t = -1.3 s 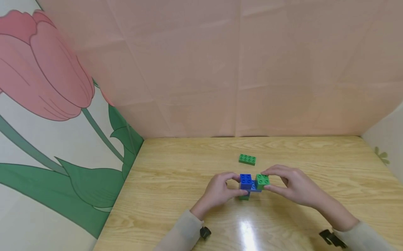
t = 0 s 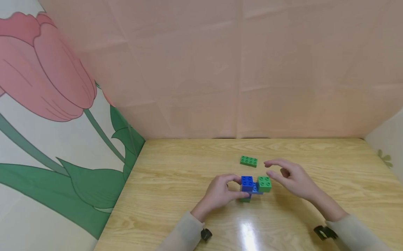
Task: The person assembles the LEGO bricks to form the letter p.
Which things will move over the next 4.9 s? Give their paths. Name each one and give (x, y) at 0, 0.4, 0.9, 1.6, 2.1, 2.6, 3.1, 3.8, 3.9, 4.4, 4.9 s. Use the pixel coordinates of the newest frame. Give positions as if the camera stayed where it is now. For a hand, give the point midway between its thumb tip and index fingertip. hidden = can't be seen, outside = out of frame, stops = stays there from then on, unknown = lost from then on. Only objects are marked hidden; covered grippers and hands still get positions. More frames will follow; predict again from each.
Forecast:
flat green 2x4 LEGO brick: (249, 161) (249, 161) (249, 161) (249, 161) (249, 160) (252, 159) (253, 160) (254, 161) (254, 161) (254, 166) (254, 173)
right hand: (274, 169) (269, 162) (264, 159) (259, 161) (259, 160) (263, 160) (264, 160) (264, 163) (265, 163) (265, 168) (265, 176)

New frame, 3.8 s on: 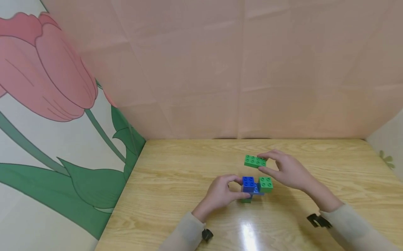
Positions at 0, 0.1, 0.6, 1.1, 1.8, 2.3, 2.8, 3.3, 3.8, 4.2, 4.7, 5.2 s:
flat green 2x4 LEGO brick: (255, 162) (255, 162) (256, 166) (255, 174) (255, 179) (255, 179) (255, 178) (256, 179) (255, 179) (255, 179) (255, 175) (256, 167)
left hand: (256, 190) (256, 190) (255, 190) (256, 190) (256, 190) (255, 190) (255, 190) (256, 190) (256, 191) (256, 190) (256, 184) (254, 179)
right hand: (266, 163) (266, 163) (267, 168) (266, 176) (266, 182) (260, 179) (260, 180) (261, 181) (277, 181) (277, 185) (276, 183) (275, 176)

